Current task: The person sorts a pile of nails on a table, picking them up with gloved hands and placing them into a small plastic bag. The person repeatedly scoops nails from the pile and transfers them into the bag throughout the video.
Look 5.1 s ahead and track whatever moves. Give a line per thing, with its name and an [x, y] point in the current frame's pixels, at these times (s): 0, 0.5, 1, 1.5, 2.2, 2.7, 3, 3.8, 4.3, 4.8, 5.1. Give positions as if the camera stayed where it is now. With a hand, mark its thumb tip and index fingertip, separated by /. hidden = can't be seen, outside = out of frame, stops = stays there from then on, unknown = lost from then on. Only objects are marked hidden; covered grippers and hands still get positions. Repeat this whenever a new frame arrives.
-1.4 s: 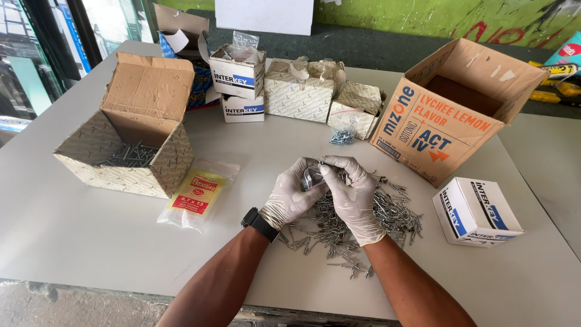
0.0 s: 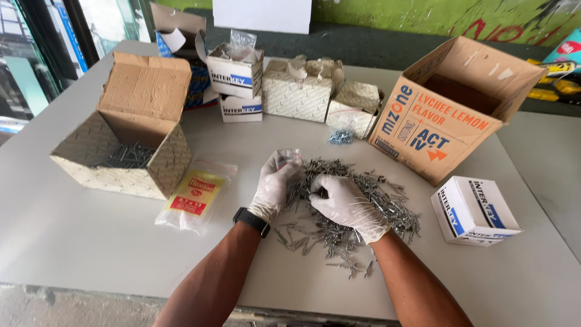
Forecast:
small clear plastic bag: [290, 165] [283, 163] [286, 163] [286, 162] [312, 174] [290, 162] [290, 162] [312, 171] [287, 163] [301, 171] [307, 174]
left hand: [302, 161]/[296, 155] [294, 155]/[289, 149] [300, 158]/[293, 152] [302, 162]/[295, 153] [325, 179]/[318, 165] [305, 164]/[296, 152] [306, 164]/[296, 153] [327, 184]/[319, 161] [302, 161]/[292, 150] [322, 177]/[310, 159] [328, 183]/[317, 163]
right hand: [310, 197]/[313, 193] [311, 195]/[308, 186] [316, 190]/[313, 185] [331, 174]/[329, 167] [321, 171]/[319, 159] [310, 189]/[307, 183] [315, 188]/[311, 184] [335, 163]/[332, 162] [321, 196]/[319, 193] [332, 165]/[333, 162] [332, 161]/[330, 155]

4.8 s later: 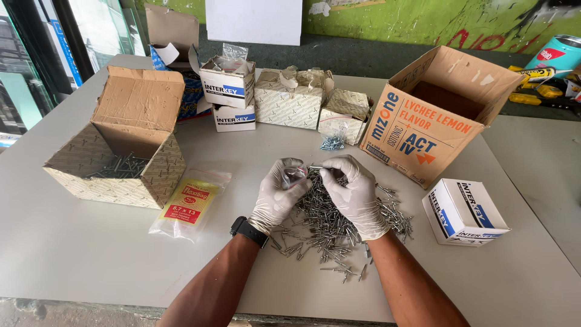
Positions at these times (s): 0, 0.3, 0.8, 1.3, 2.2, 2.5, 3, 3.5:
left hand: [314, 182]/[302, 164] [319, 187]/[308, 168] [303, 171]/[293, 159] [308, 174]/[299, 162] stops
right hand: [322, 169]/[323, 166] [322, 165]/[320, 159] [327, 192]/[325, 188] [330, 178]/[329, 174] [333, 187]/[331, 184] [331, 190]/[328, 188] [331, 192]/[330, 188] [334, 193]/[337, 190]

